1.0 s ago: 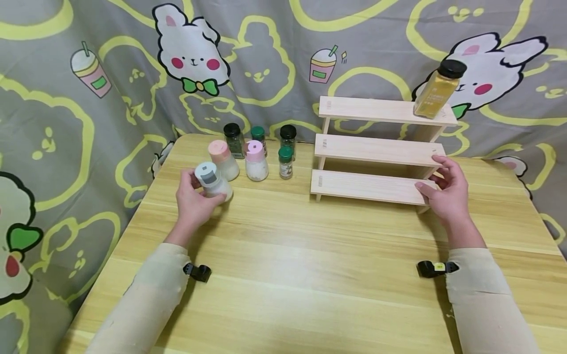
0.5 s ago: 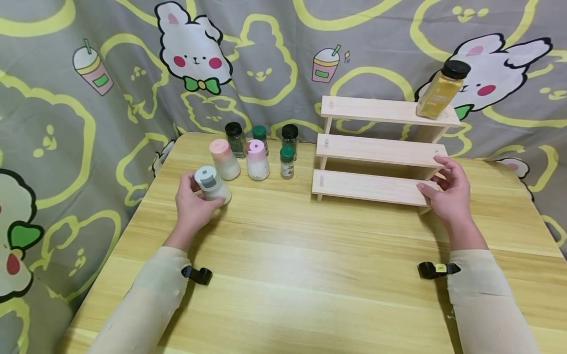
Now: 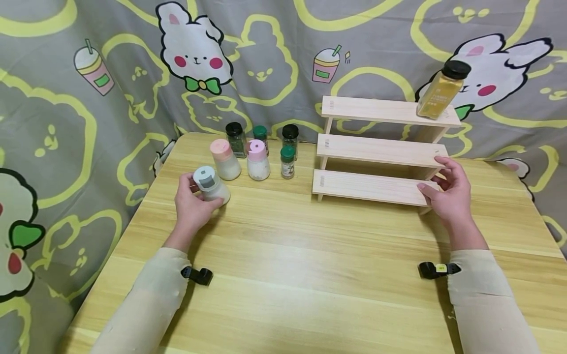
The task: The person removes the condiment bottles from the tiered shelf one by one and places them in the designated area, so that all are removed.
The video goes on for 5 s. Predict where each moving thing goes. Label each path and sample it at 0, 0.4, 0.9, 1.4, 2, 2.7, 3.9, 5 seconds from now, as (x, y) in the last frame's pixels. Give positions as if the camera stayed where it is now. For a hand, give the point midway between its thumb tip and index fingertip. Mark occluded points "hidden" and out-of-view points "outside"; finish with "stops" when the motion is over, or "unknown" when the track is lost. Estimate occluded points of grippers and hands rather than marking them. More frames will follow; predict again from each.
left hand: (209, 187) (209, 185) (208, 170) (211, 145) (241, 124) (297, 107) (407, 88) (449, 85)

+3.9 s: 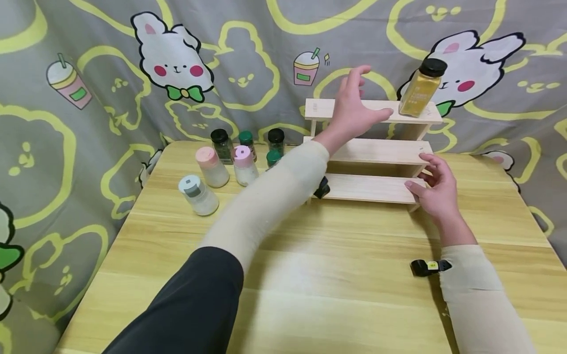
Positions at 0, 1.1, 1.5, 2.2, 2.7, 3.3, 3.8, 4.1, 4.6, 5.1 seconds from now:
yellow spice bottle with black cap: (422, 88) (425, 84) (425, 84) (403, 77) (382, 74) (331, 73) (283, 96) (260, 124) (246, 159) (241, 177)
left hand: (385, 88) (427, 83) (428, 82) (407, 75) (386, 73) (335, 71) (286, 94) (263, 119) (247, 155) (241, 174)

